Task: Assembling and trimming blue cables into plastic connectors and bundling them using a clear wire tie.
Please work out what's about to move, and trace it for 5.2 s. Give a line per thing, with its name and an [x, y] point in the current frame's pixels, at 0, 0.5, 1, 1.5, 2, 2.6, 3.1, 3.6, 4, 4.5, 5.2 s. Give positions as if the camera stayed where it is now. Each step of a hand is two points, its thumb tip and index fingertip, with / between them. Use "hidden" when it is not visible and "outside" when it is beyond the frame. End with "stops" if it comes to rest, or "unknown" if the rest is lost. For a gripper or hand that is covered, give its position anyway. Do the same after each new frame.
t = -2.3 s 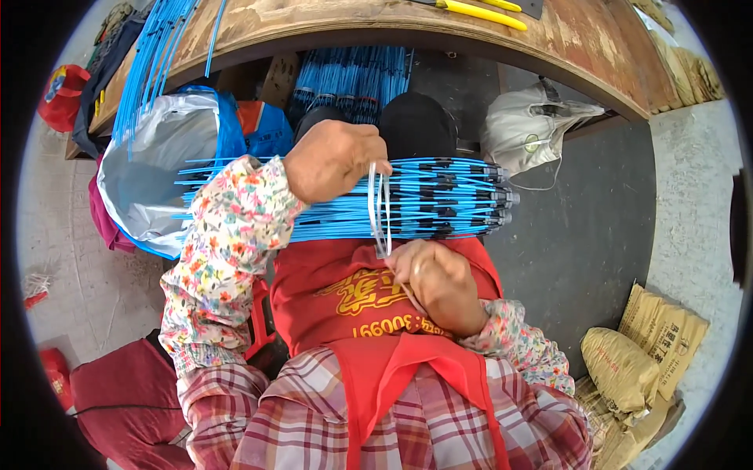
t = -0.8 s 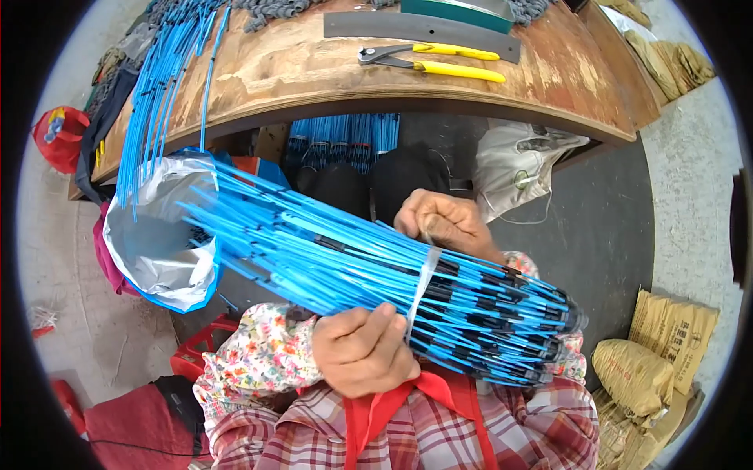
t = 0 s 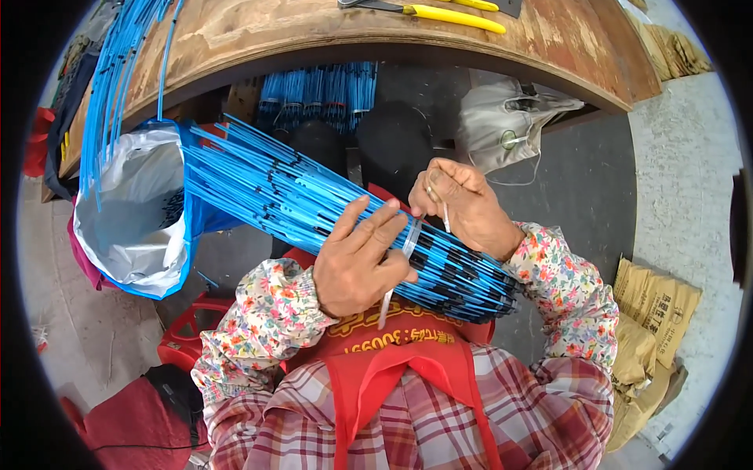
large bundle of blue rods with black connectors: [347, 221] [346, 215] [328, 216] [336, 224] [342, 228] [349, 226] [331, 218] [325, 211] [317, 203] [314, 207] [331, 199]
clear plastic tie strip: [411, 241] [404, 258] [422, 249] [414, 242] [418, 239] [419, 243] [421, 210] [449, 291] [445, 223] hidden hidden
left hand: [410, 272]/[384, 263] [409, 245]/[394, 243] [415, 232]/[409, 229] [415, 253]/[413, 257] [415, 266]/[421, 255] [419, 252]/[418, 263] [424, 250]/[425, 253] [425, 264]/[426, 252] [421, 254]/[416, 246] [427, 257]/[420, 249] [428, 265]/[424, 255]
right hand: [431, 172]/[434, 197] [423, 212]/[443, 232] [440, 247]/[437, 255] [427, 286]/[428, 287] [424, 280]/[426, 275] [436, 270]/[437, 264] [441, 258]/[443, 251] [439, 226]/[427, 226] [456, 221]/[454, 221] [441, 200]/[448, 217] [435, 168]/[451, 183]

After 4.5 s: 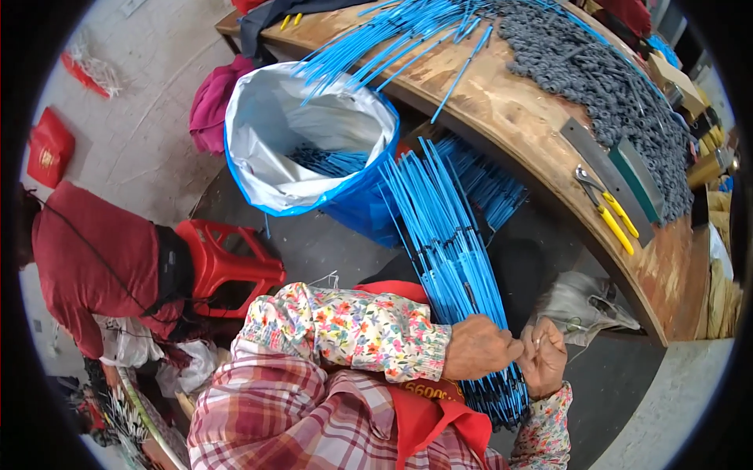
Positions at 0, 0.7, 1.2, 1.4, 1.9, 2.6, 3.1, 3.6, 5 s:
left hand: [495, 357]/[497, 349] [488, 363]/[494, 355] [513, 349]/[513, 351] [511, 350]/[512, 350] [509, 356]/[509, 350] [514, 353]/[523, 338] [510, 342]/[510, 337] [514, 345]/[513, 340] [525, 348]/[527, 341]
right hand: [536, 327]/[529, 341] [540, 307]/[539, 323] [543, 316]/[539, 330] [539, 316]/[537, 329] [546, 344]/[544, 357] [526, 339]/[526, 346] [521, 352]/[525, 359] [522, 348]/[526, 350] [529, 335]/[532, 329]

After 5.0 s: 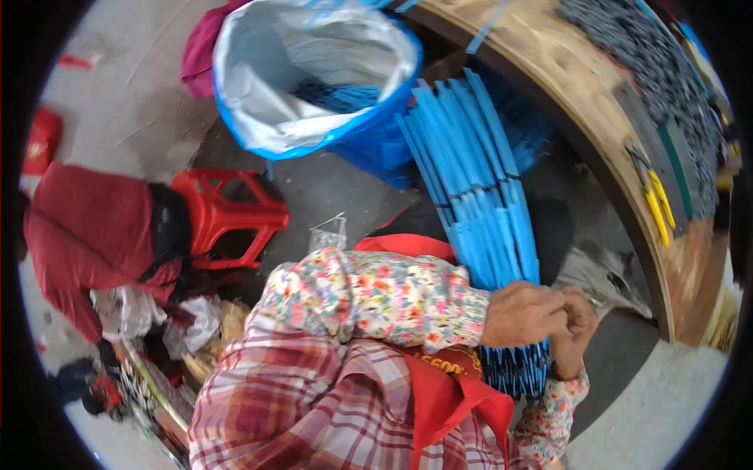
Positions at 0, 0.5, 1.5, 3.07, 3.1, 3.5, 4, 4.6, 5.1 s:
large bundle of blue rods with black connectors: [492, 233] [501, 251] [494, 246] [541, 185] stops
clear plastic tie strip: hidden [538, 306] [510, 314] hidden hidden hidden hidden hidden hidden
left hand: [548, 326]/[553, 320] [530, 310]/[530, 310] [472, 318]/[461, 318] [482, 272]/[480, 275] [483, 272]/[482, 276] [470, 272]/[467, 276] [474, 285]/[472, 288] [472, 280]/[470, 283] [470, 281]/[467, 283]
right hand: [553, 311]/[556, 305] [543, 308]/[545, 303] [500, 332]/[529, 278] [578, 211]/[584, 202] [583, 216]/[588, 207] [571, 245]/[565, 241] [560, 258]/[552, 252] [548, 252]/[542, 244] [536, 255]/[537, 246]

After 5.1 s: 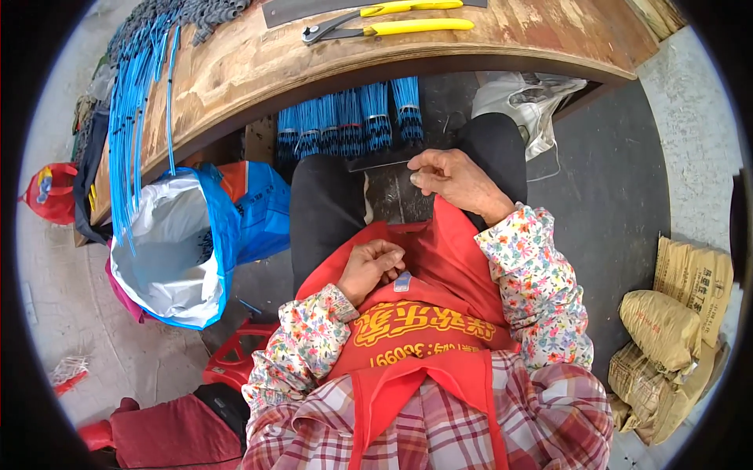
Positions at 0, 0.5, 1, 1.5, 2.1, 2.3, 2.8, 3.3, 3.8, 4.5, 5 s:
left hand: [399, 252]/[403, 254] [393, 251]/[399, 250] [395, 249]/[400, 251] [395, 247]/[400, 249] [392, 246]/[398, 247] [396, 250]/[401, 252] [413, 274]/[417, 273] [404, 263]/[409, 260] [405, 250]/[407, 252] [396, 254]/[401, 252] [399, 247]/[405, 246]
right hand: [417, 181]/[414, 170] [400, 194]/[401, 176] [402, 196]/[403, 180] [404, 198]/[404, 181] [404, 199]/[404, 182] [402, 200]/[403, 183] [394, 197]/[395, 182] [389, 218]/[387, 205] [396, 218]/[394, 213] [388, 220]/[388, 214] [394, 218]/[391, 206]

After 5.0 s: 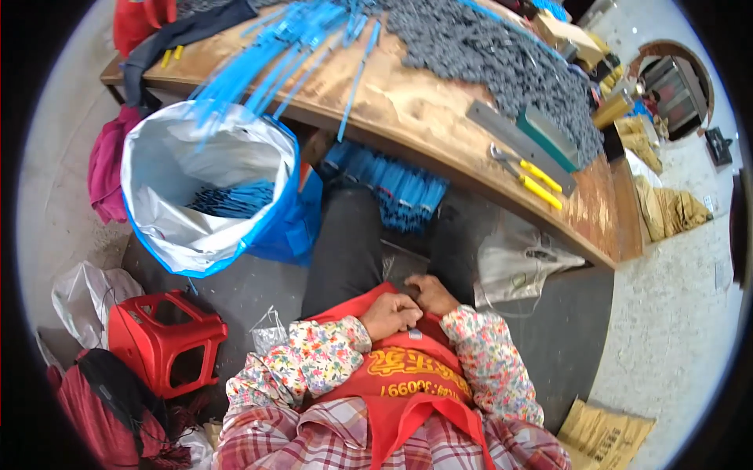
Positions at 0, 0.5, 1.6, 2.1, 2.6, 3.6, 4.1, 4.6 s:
pile of loose blue rods: [277, 56] [277, 56] [363, 19] [344, 26] [337, 36] [347, 33] [356, 33] [364, 54]
left hand: [418, 314]/[419, 315] [421, 315]/[421, 317] [334, 50]/[325, 48] [343, 80]/[312, 45] [341, 70]/[316, 42] [359, 76]/[359, 54] [366, 70]/[362, 61] [374, 70]/[362, 53]
right hand: [406, 292]/[406, 282] [399, 137]/[398, 134] [395, 52]/[395, 61] [332, 30]/[383, 27] [358, 24]/[371, 40] [389, 29]/[406, 45] [412, 33]/[413, 44] [427, 52]/[431, 52]

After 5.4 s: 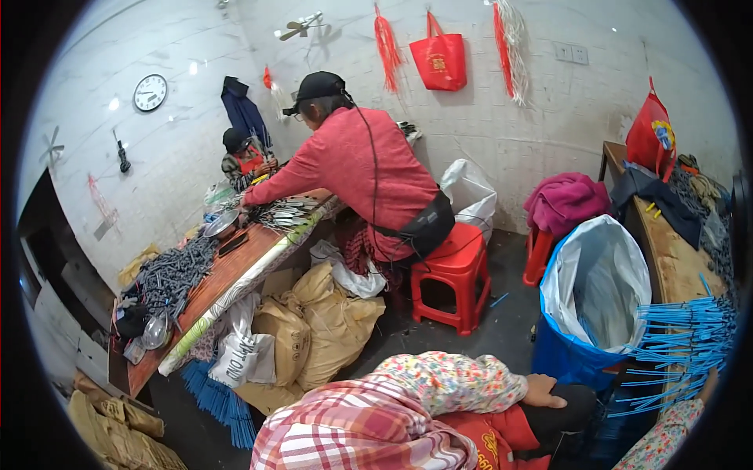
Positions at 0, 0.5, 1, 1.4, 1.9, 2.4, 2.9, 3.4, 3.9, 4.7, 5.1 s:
pile of loose blue rods: [682, 347] [682, 347] [682, 347] [682, 347] [704, 337] [696, 328] stops
small bunch of blue rods: hidden hidden hidden hidden [666, 390] [670, 410] [682, 406] hidden [655, 451] hidden [660, 434]
left hand: [562, 407]/[557, 385] [566, 412]/[547, 396] [567, 417]/[553, 398] [581, 435]/[586, 416] [688, 363]/[693, 346] [695, 339]/[691, 338] [691, 363]/[700, 339] [695, 354]/[703, 333] unknown

